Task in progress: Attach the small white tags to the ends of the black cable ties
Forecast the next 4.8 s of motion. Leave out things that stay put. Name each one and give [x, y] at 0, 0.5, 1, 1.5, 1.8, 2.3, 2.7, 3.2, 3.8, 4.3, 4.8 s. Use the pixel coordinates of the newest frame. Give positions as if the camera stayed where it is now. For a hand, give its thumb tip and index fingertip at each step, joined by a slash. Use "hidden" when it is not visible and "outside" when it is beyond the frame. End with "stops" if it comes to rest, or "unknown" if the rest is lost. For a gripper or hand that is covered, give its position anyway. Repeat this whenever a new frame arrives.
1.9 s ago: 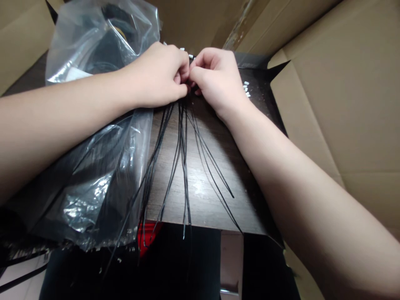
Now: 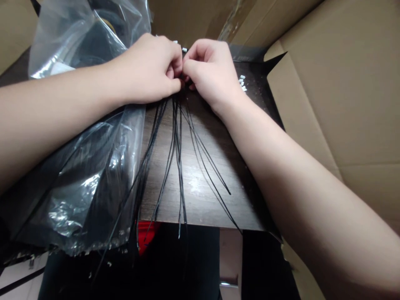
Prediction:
black cable tie: [179, 157] [178, 155] [178, 156] [177, 158] [176, 155] [171, 151] [172, 155] [174, 158] [174, 157] [170, 156] [170, 155]
left hand: [175, 82]/[176, 81] [175, 80]/[176, 81] [175, 81]/[174, 81] [176, 82]/[173, 82] [176, 81]/[175, 80] [178, 79]/[175, 77] [178, 79]/[174, 79] [177, 80]/[175, 80] [178, 80]/[173, 80] [177, 79]/[171, 77] [181, 76]/[171, 77]

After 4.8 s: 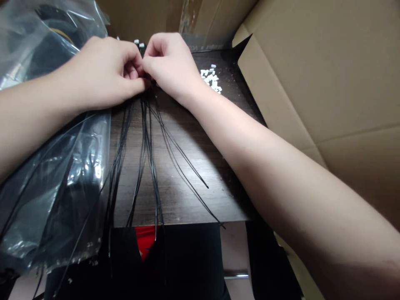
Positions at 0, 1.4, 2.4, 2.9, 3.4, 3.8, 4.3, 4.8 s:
black cable tie: [151, 158] [151, 157] [146, 154] [137, 152] [153, 148] [164, 152] [171, 155] [170, 155]
right hand: [152, 66]/[150, 66] [151, 66]/[150, 66] [149, 61]/[151, 60] [142, 56]/[149, 54] [145, 58]/[149, 58] [146, 61]/[149, 65] [147, 68]/[147, 70] [146, 70]/[146, 72]

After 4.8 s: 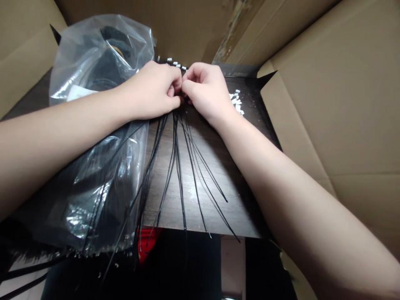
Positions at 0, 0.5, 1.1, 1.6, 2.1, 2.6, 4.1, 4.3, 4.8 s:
left hand: [180, 98]/[177, 99] [178, 99]/[175, 98] [178, 97]/[173, 99] [177, 98]/[174, 98] [177, 98]/[176, 98] [179, 95]/[173, 96] [176, 85]/[175, 90] [175, 83]/[174, 89] [171, 83]/[171, 89]
right hand: [183, 85]/[184, 88] [185, 86]/[184, 88] [184, 85]/[182, 88] [184, 86]/[184, 88] [180, 84]/[182, 87] [180, 83]/[184, 86] [178, 81]/[179, 80] [177, 78]/[180, 79] [174, 79]/[178, 80]

